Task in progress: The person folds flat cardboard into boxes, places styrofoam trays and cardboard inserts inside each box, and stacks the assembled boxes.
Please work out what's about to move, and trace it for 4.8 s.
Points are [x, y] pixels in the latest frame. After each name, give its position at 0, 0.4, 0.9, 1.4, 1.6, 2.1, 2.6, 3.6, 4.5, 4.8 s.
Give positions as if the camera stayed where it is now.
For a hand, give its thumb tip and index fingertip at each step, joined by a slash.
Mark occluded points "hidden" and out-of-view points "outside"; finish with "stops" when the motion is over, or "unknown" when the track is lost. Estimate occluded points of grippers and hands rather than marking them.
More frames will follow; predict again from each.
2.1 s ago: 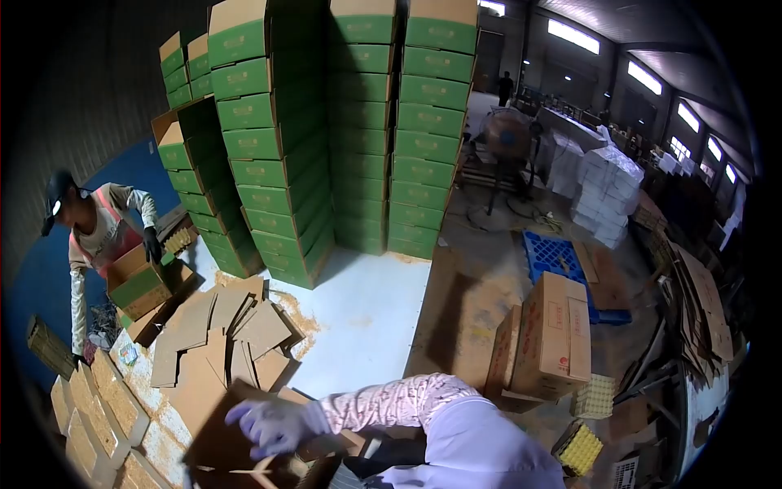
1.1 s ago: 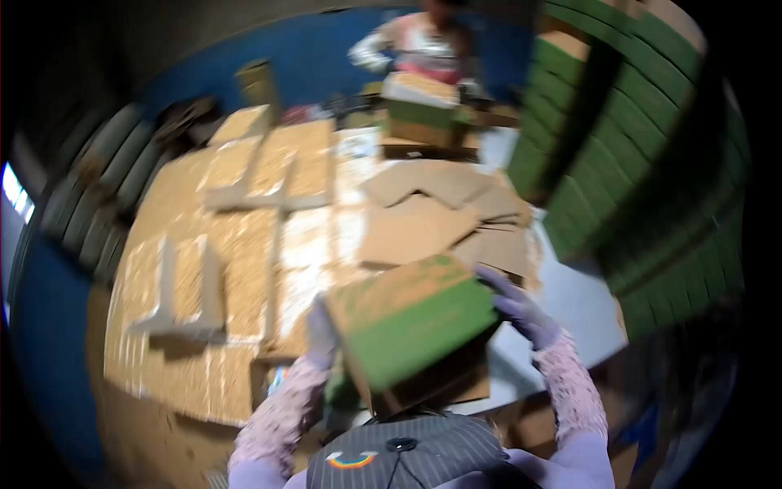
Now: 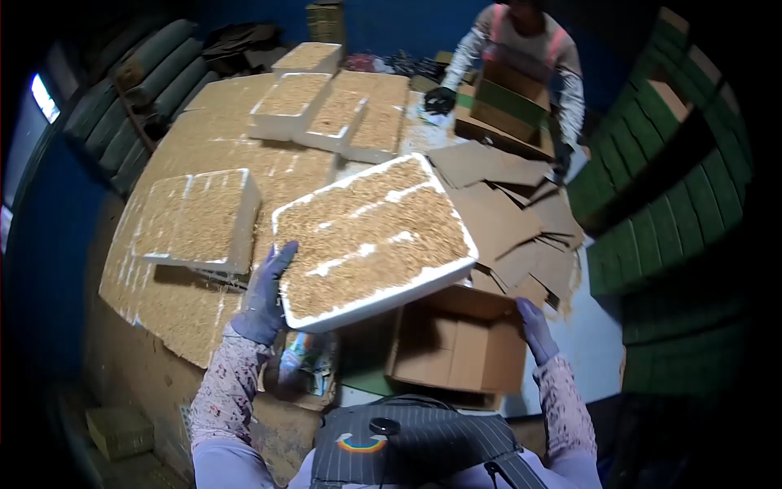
green and brown cardboard box: [458, 342] [455, 345] [449, 348] [449, 348] [449, 348] [449, 348] [453, 350] [594, 366] stops
green and brown cardboard box: [364, 361] [364, 361] [364, 361] [364, 361] [364, 361] [364, 361] [364, 361] [446, 357] [475, 345] [506, 378]
styrofoam tray of husks: [373, 238] [474, 341] [459, 350] [439, 351] [439, 351] hidden hidden hidden hidden hidden
flat cardboard insert: [495, 226] [495, 226] [483, 226] [506, 237] [540, 283] [456, 340] [593, 368] stops
left hand: [288, 247]/[300, 240] [442, 328]/[416, 287] [423, 338]/[423, 309] [325, 347]/[310, 343] [315, 342]/[308, 340] [405, 337]/[404, 327] [399, 331]/[390, 315] [397, 345]/[372, 319] [403, 332]/[394, 325] [452, 370]/[481, 343]
right hand: [519, 306]/[512, 303] [516, 312]/[510, 305] [483, 272]/[489, 240] [537, 279]/[536, 264] [563, 333]/[567, 317] [490, 394]/[481, 387] [500, 373]/[500, 349] [611, 387]/[623, 382] [518, 365]/[530, 344] [509, 392]/[518, 389]

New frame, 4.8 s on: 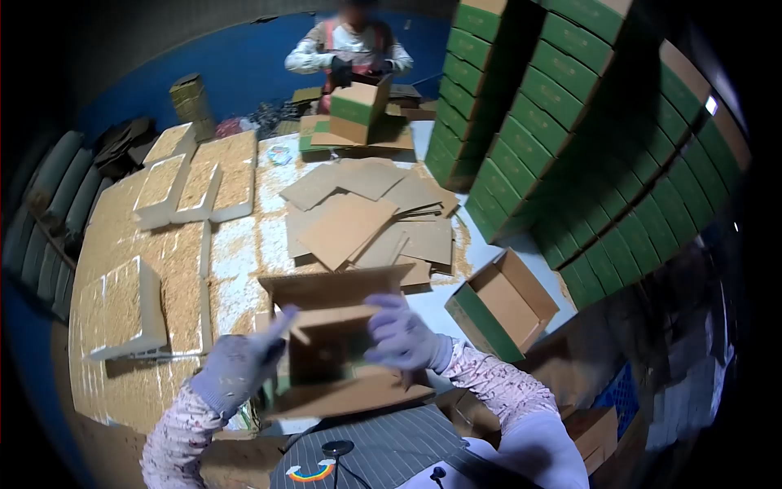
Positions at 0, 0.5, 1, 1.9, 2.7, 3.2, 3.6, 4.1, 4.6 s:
green and brown cardboard box: [342, 342] [326, 337] [339, 334] [344, 339] [337, 345] stops
styrofoam tray of husks: [128, 306] [128, 306] [128, 306] [179, 282] [332, 344] [335, 351] [335, 351] [335, 351] hidden
flat cardboard insert: hidden hidden hidden hidden hidden [346, 273] [371, 254] [364, 304] [329, 337]
left hand: [282, 348]/[293, 316] [301, 325]/[290, 291] [278, 328]/[271, 320] [144, 305]/[152, 307] [300, 350]/[279, 332] [234, 367]/[227, 368] [237, 383]/[230, 385] [251, 357]/[244, 355] [312, 360]/[311, 356]
right hand: [370, 358]/[383, 353] [409, 356]/[394, 325] [390, 278]/[387, 277] [392, 288]/[388, 288] [370, 275]/[369, 278] [346, 254]/[332, 240] [411, 260]/[404, 240] [401, 318]/[391, 291] [343, 378]/[346, 369]

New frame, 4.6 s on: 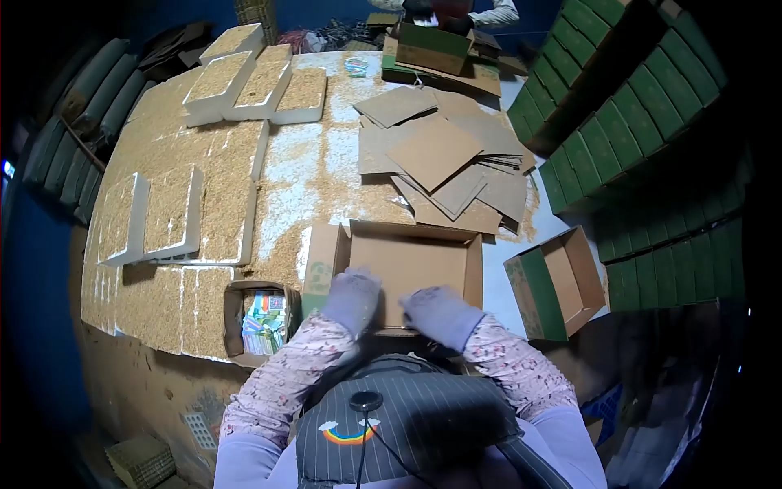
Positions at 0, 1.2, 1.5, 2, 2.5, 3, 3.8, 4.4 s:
green and brown cardboard box: [556, 285] [556, 285] [555, 276] [542, 308] stops
green and brown cardboard box: [403, 279] [608, 367] [603, 344] [581, 269] stops
green and brown cardboard box: [321, 263] [321, 263] [321, 263] [321, 263] [405, 287] [399, 276] [407, 281] [412, 277]
flat cardboard insert: [409, 271] [609, 381] [607, 344] [587, 272] stops
left hand: [375, 293]/[373, 287] [516, 226]/[511, 220] [536, 267]/[520, 243] [470, 275]/[467, 251] [368, 310]/[349, 278] [348, 271]/[345, 268] [377, 258]/[383, 221] [316, 253]/[303, 246]
right hand: [407, 319]/[410, 309] [589, 413]/[582, 399] [593, 385]/[590, 375] [553, 337]/[543, 332] [491, 277]/[490, 267] [476, 282]/[473, 262] [468, 299]/[466, 256] [479, 234]/[473, 229]

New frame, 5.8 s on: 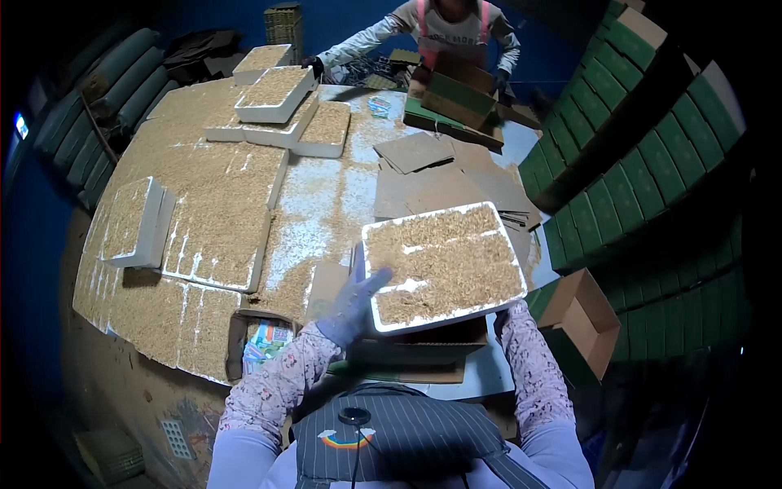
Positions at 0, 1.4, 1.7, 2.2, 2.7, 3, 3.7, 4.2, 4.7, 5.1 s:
green and brown cardboard box: [577, 324] [577, 324] [577, 324] [577, 324] [577, 324] [577, 324] [585, 326] [552, 339] stops
green and brown cardboard box: [422, 342] [413, 326] [413, 326] [413, 326] [413, 331] [400, 332] [633, 392] [595, 315] stops
green and brown cardboard box: [328, 293] [328, 293] [328, 293] [328, 293] [328, 293] [328, 293] [328, 293] [328, 293] [421, 337] [413, 352]
styrofoam tray of husks: [442, 267] [402, 329] [402, 329] hidden hidden hidden hidden hidden hidden hidden
flat cardboard insert: [450, 193] [514, 250] [525, 278] [425, 315] [410, 335] [400, 335] [633, 406] [605, 321] stops
left hand: [385, 271]/[357, 246] [280, 336]/[273, 335] [274, 328]/[266, 324] [375, 318]/[376, 307] [351, 305]/[345, 295] [372, 319]/[351, 309] [558, 317]/[535, 303] [477, 318]/[475, 295] [383, 347]/[373, 319] [372, 335]/[364, 332]
right hand: [475, 261]/[464, 266] [528, 292]/[533, 277] [537, 325]/[543, 310] [413, 364]/[410, 356] [464, 352]/[468, 326] [440, 342]/[451, 325] [619, 431]/[613, 420] [557, 384]/[551, 384] [496, 333]/[497, 324] [483, 320]/[491, 294]

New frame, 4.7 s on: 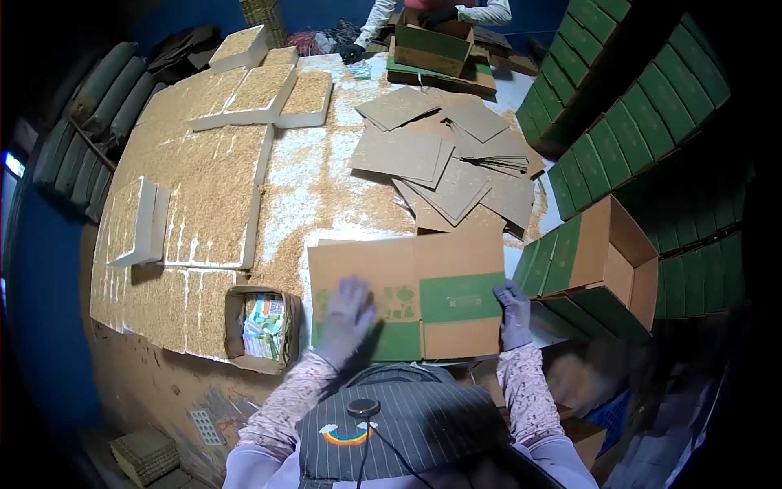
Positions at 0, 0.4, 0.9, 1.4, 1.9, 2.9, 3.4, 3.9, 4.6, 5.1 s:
green and brown cardboard box: [406, 297] [394, 300] [409, 293] [418, 280] [429, 270] [426, 288] [411, 299] [393, 296] [403, 294] [403, 294]
styrofoam tray of husks: [210, 312] [210, 312] [210, 312] [210, 312] [210, 312] [201, 316] [397, 212] [394, 308] [401, 302] [401, 302]
left hand: [371, 310]/[359, 281] [344, 297]/[341, 295] [372, 302]/[386, 261] [393, 263]/[391, 224] [346, 263]/[339, 253] [174, 341]/[170, 340] [314, 244]/[311, 223] [350, 299]/[324, 270] [267, 305]/[260, 305] [269, 307]/[262, 306]
right hand: [497, 289]/[498, 280] [472, 275]/[477, 245] [426, 325]/[440, 316] [476, 307]/[481, 271] [486, 238]/[478, 230] [474, 253]/[472, 243] [459, 218]/[450, 220] [448, 244]/[440, 244] [424, 189]/[426, 176] [419, 209]/[419, 180]

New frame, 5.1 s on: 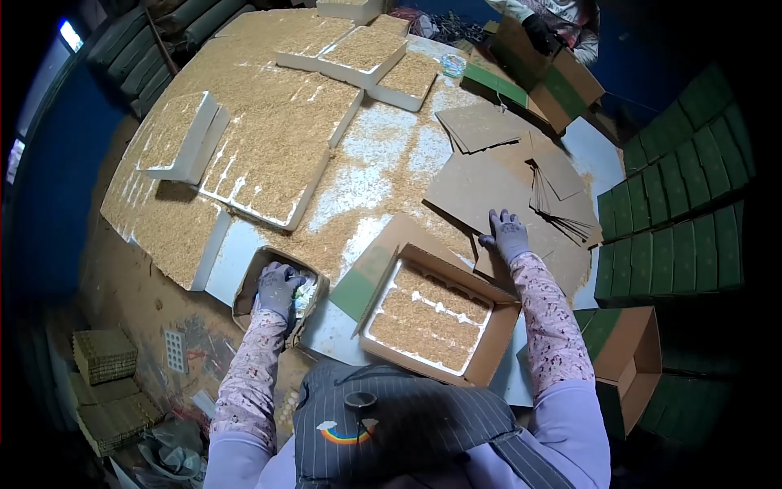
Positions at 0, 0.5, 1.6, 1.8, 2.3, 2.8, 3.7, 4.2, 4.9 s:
green and brown cardboard box: [623, 367] [623, 367] [623, 367] [623, 367] [610, 354] [584, 370] stops
green and brown cardboard box: [437, 318] [437, 318] [440, 335] [510, 433] [647, 406] [642, 371] stops
green and brown cardboard box: [379, 263] [379, 263] [379, 263] [379, 263] [379, 263] [445, 315] [390, 313] [383, 343] [399, 317]
flat cardboard insert: [491, 259] [544, 323] [439, 346] [504, 442] [629, 423] [637, 378] hidden hidden hidden
colorful leaflet: [297, 293] [418, 295] hidden hidden hidden hidden hidden hidden hidden
left hand: [301, 281]/[294, 277] [397, 300]/[397, 285] [418, 313]/[403, 287] [505, 323]/[501, 301] [610, 356]/[595, 326] [432, 307]/[427, 277] [336, 267]/[334, 248] [348, 292]/[368, 250] [368, 339]/[388, 299]
right hand: [484, 240]/[495, 212] [538, 321]/[544, 305] [481, 369]/[487, 353] [509, 468]/[507, 452] [641, 443]/[634, 431] [524, 398]/[518, 391] [516, 332]/[533, 313] [445, 362]/[462, 359] [459, 312]/[476, 287]

